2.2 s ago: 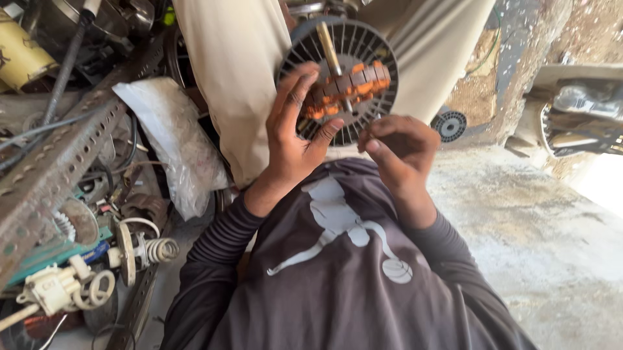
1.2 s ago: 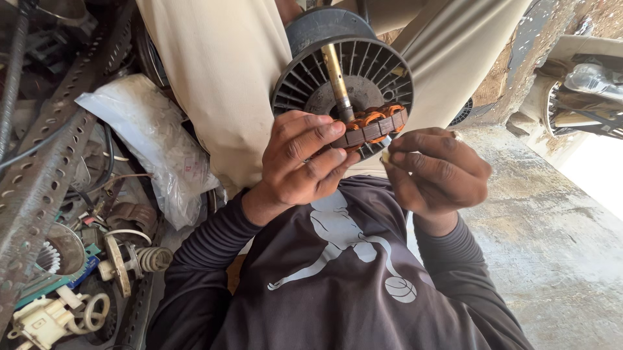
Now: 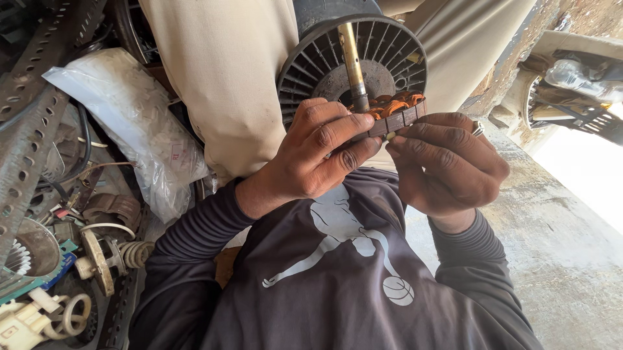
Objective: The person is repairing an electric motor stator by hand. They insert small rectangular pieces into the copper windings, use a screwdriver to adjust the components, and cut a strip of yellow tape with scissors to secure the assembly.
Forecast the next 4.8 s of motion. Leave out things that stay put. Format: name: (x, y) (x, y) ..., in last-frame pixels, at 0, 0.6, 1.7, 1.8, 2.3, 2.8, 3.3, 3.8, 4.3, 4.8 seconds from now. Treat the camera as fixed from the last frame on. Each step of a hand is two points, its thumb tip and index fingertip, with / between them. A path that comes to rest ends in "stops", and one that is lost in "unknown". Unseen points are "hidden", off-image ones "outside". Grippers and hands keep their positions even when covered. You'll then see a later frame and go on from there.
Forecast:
copper-wound motor stator with shaft: (378, 120) (379, 120) (384, 119) (384, 120) (373, 119) (366, 112) (365, 116) (369, 119) stops
small yellow insulation piece: (390, 137) (384, 143) hidden hidden hidden hidden (401, 147) (383, 145) (381, 140) (396, 138)
left hand: (374, 153)/(384, 143) (374, 153)/(382, 144) (369, 159)/(370, 136) (367, 162)/(372, 141) (362, 149)/(355, 120) (373, 150)/(368, 115) (370, 149)/(361, 126) (369, 147)/(359, 126) (369, 145)/(357, 121) (395, 145)/(383, 103)
right hand: (390, 133)/(400, 136) (387, 139)/(397, 139) (389, 138)/(388, 140) (386, 134)/(387, 138) (386, 135)/(394, 140) (434, 153)/(433, 146) (401, 141)/(411, 148) (385, 138)/(391, 147) (389, 132)/(390, 142) (405, 134)/(409, 140)

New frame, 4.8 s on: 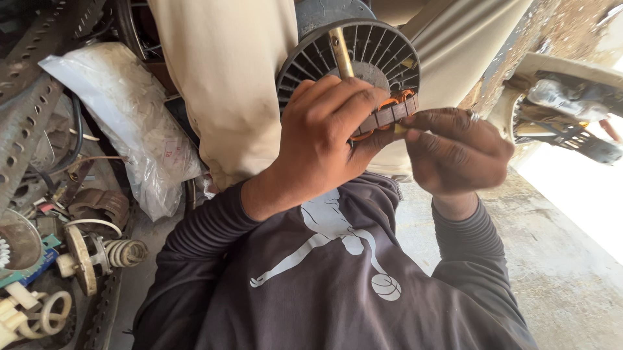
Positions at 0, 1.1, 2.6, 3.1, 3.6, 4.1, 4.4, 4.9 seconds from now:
copper-wound motor stator with shaft: (372, 119) (375, 122) (365, 110) (365, 110) (365, 110) (359, 103) (363, 82) (359, 86)
small yellow insulation piece: (399, 128) (418, 133) (402, 208) hidden hidden hidden hidden hidden
left hand: (399, 135)/(389, 92) (398, 143)/(382, 87) (408, 219)/(403, 217) (399, 232)/(392, 225) (390, 239)/(381, 232) (385, 195)/(371, 177) (388, 135)/(377, 107) (392, 152)/(386, 120)
right hand: (407, 125)/(412, 130) (426, 121)/(435, 129) (403, 202)/(411, 198) (385, 178)/(386, 170) (371, 180)/(373, 177) (399, 161)/(400, 154) (426, 157)/(435, 144) (424, 145)/(427, 140)

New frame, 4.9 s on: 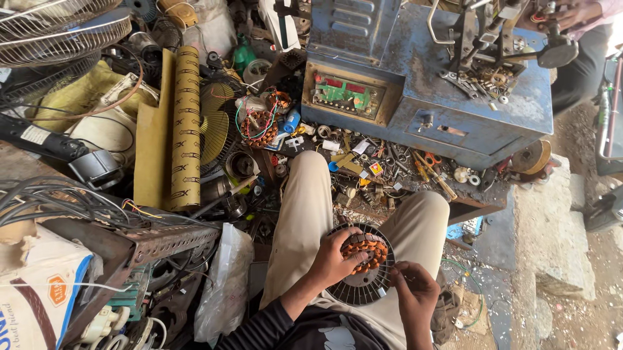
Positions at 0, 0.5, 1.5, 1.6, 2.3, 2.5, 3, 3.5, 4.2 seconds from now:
copper-wound motor stator with shaft: (363, 253) (363, 255) (356, 259) (356, 259) (356, 259) (356, 259) (356, 259) (366, 270) (371, 283)
small yellow insulation piece: hidden hidden hidden hidden hidden hidden (414, 255) (374, 238) (366, 236)
left hand: (365, 254)/(359, 233) (365, 263)/(352, 229) (136, 261)/(64, 281) (141, 254)/(75, 265) (254, 206)/(215, 186) (248, 203)/(211, 183) (259, 199)/(214, 181) (356, 236)/(357, 224) (358, 238)/(358, 228)
right hand: (394, 271)/(395, 267) (395, 269)/(396, 263) (396, 273)/(400, 270) (399, 273)/(402, 272) (405, 275)/(410, 274) (404, 273)/(410, 272) (412, 255)/(420, 257) (375, 239)/(378, 237) (370, 240)/(370, 232)

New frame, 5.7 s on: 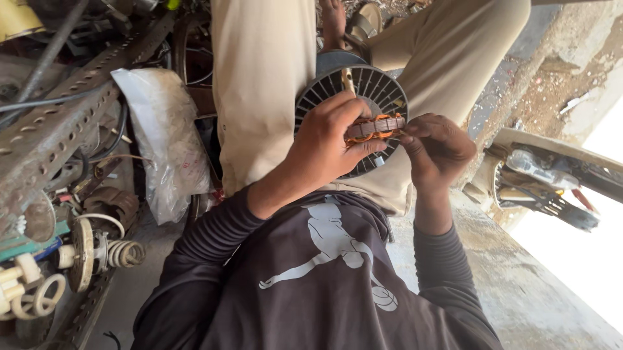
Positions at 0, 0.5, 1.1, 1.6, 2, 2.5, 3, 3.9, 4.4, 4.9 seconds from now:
small yellow insulation piece: (398, 135) (392, 133) (384, 124) (400, 128) (385, 129) (379, 130) (378, 129) (404, 137) (369, 174) (354, 174)
left hand: (385, 149)/(366, 122) (380, 134)/(366, 113) (369, 129)/(363, 101) (377, 138)/(366, 105) (367, 130)/(367, 110) (368, 131)/(365, 114) (365, 129)/(365, 108) (368, 152)/(358, 126) (367, 177)/(367, 171) (354, 176)/(351, 172)
right hand: (399, 132)/(410, 132) (395, 131)/(404, 134) (385, 126)/(392, 124) (405, 119)/(411, 127) (387, 129)/(394, 129) (384, 127)/(387, 126) (386, 125)/(384, 130) (409, 139)/(413, 134) (369, 175)/(371, 174) (355, 174)/(355, 170)

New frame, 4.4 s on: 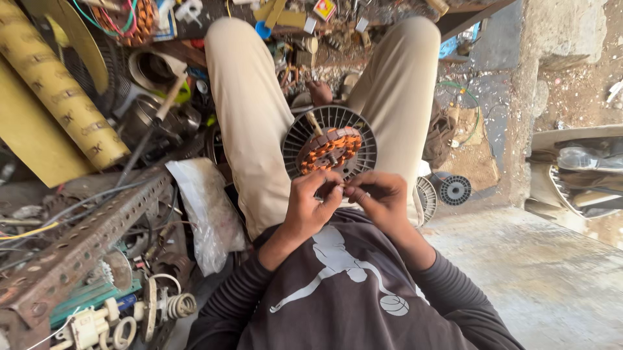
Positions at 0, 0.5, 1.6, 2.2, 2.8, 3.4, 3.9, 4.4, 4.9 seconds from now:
small yellow insulation piece: (345, 186) (341, 192) (345, 209) hidden hidden hidden hidden hidden hidden
left hand: (339, 186)/(339, 182) (337, 192)/(335, 190) (341, 212)/(339, 211) (345, 203)/(343, 202) (340, 208)/(339, 206) (343, 204)/(341, 203) (342, 198)/(340, 200) (336, 197)/(335, 193) (336, 196)/(331, 195)
right hand: (349, 188)/(350, 186) (345, 192)/(343, 189) (350, 211)/(351, 201) (355, 201)/(357, 190) (353, 195)/(349, 195) (354, 193)/(351, 193) (348, 187)/(346, 188) (344, 183)/(343, 180) (345, 188)/(345, 186)

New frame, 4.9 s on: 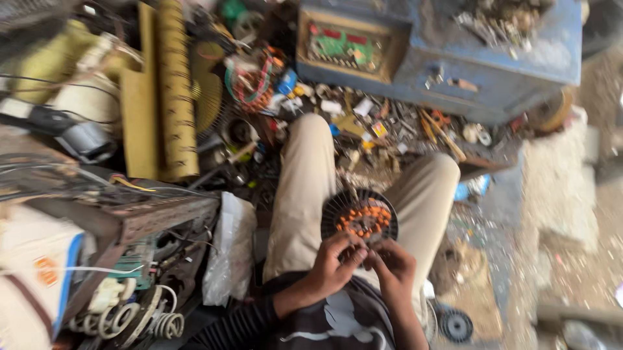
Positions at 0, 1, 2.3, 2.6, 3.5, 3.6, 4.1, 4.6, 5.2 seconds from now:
copper-wound motor stator with shaft: (363, 221) (371, 214) (367, 211) (362, 205) (359, 223) (355, 223) (361, 225) (379, 227) (354, 214)
left hand: (365, 252)/(361, 251) (369, 217)/(361, 202) (374, 221)/(361, 204) (367, 211)/(356, 195) (367, 221)/(355, 210) (365, 219)/(352, 211) (368, 218)/(359, 207) (386, 228)/(382, 209) (369, 250)/(349, 209)
right hand: (370, 257)/(371, 255) (406, 231)/(410, 228) (397, 215)/(401, 214) (398, 216)/(402, 215) (373, 205)/(374, 204) (371, 203)/(372, 201) (395, 193)/(400, 188) (395, 228)/(394, 227) (371, 239)/(373, 236)

